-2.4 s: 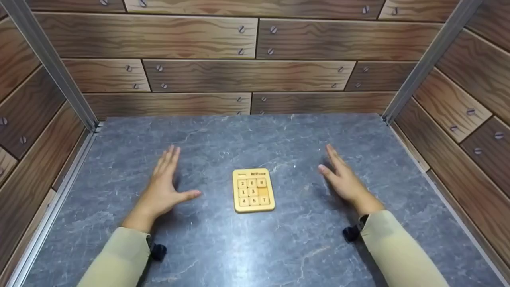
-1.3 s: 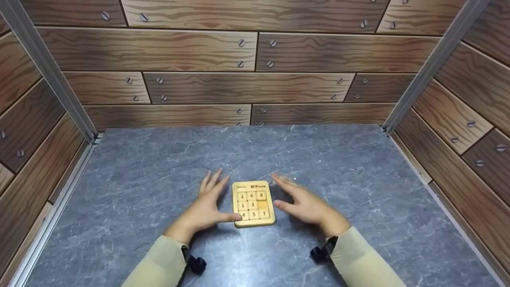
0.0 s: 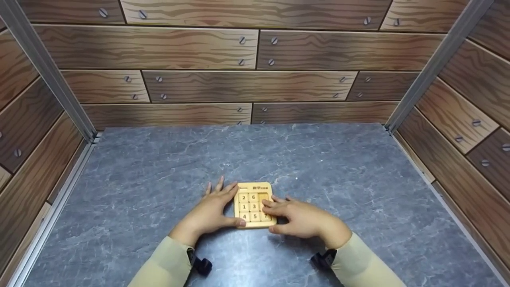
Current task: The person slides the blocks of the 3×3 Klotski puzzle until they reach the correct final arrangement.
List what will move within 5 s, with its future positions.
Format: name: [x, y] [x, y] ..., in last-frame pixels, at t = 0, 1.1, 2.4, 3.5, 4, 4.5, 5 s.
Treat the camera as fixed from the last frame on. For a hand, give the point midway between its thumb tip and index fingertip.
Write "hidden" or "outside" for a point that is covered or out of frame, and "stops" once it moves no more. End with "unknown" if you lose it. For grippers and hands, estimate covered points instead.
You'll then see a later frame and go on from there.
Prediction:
wooden number tile 4: [245, 217] [245, 217] [245, 217] [245, 217] [245, 217] [256, 217] [255, 216]
wooden number tile 5: [255, 216] [255, 216] [255, 216] [254, 207] stops
right hand: [272, 220] [271, 209] [266, 215] [264, 220] [258, 231] [264, 227] [257, 219]

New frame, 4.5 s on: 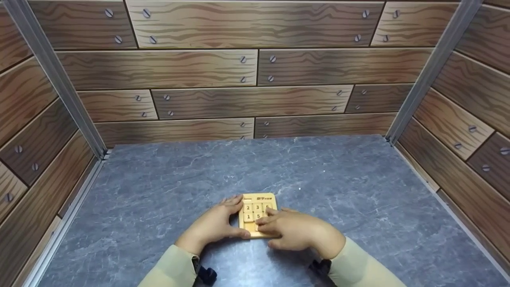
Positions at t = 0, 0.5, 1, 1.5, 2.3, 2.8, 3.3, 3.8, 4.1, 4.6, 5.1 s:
right hand: [268, 237] [261, 229] [260, 231] [258, 227] [259, 225] [262, 225] [263, 221] [260, 225] [271, 216] [271, 219] [269, 221]

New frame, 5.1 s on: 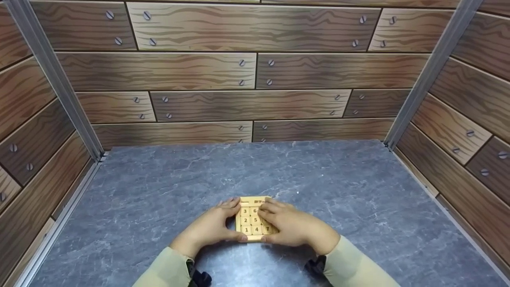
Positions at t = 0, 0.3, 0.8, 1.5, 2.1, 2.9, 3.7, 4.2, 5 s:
right hand: [267, 225] [273, 234] [273, 232] [273, 229] [272, 245] [266, 249] [273, 245] [259, 246] [263, 239]

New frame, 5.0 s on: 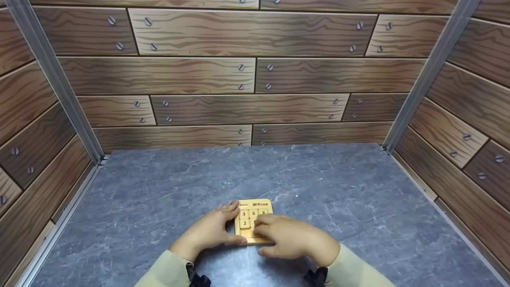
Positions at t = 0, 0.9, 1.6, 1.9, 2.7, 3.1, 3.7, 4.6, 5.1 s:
right hand: [262, 242] [256, 245] [255, 228] [255, 232] [257, 227] [258, 227] [254, 232] [266, 224] [264, 228]

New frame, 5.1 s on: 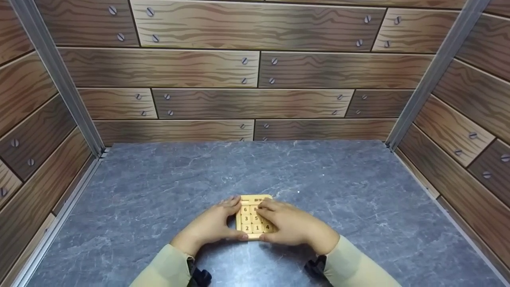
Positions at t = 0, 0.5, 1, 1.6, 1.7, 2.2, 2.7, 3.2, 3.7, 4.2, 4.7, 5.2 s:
wooden number tile 2: [247, 228] [247, 228] [247, 228] [247, 228] [247, 228] [247, 228] [247, 228] [247, 228] [247, 228] [248, 228] [257, 228] hidden
right hand: [265, 224] [271, 232] [271, 225] [274, 247] [274, 247] [272, 236] [264, 243] [271, 246] [265, 238] [259, 246] [266, 245] [256, 230]

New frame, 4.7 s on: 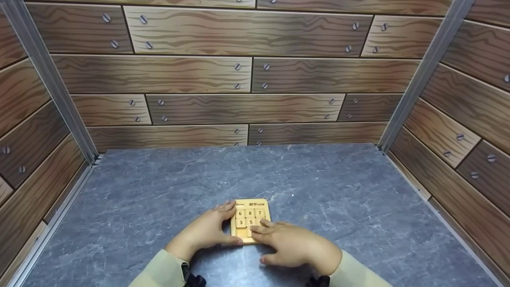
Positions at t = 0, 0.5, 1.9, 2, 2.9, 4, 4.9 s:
right hand: [261, 249] [250, 234] [251, 243] [250, 240] [252, 232] [255, 226] [265, 224]

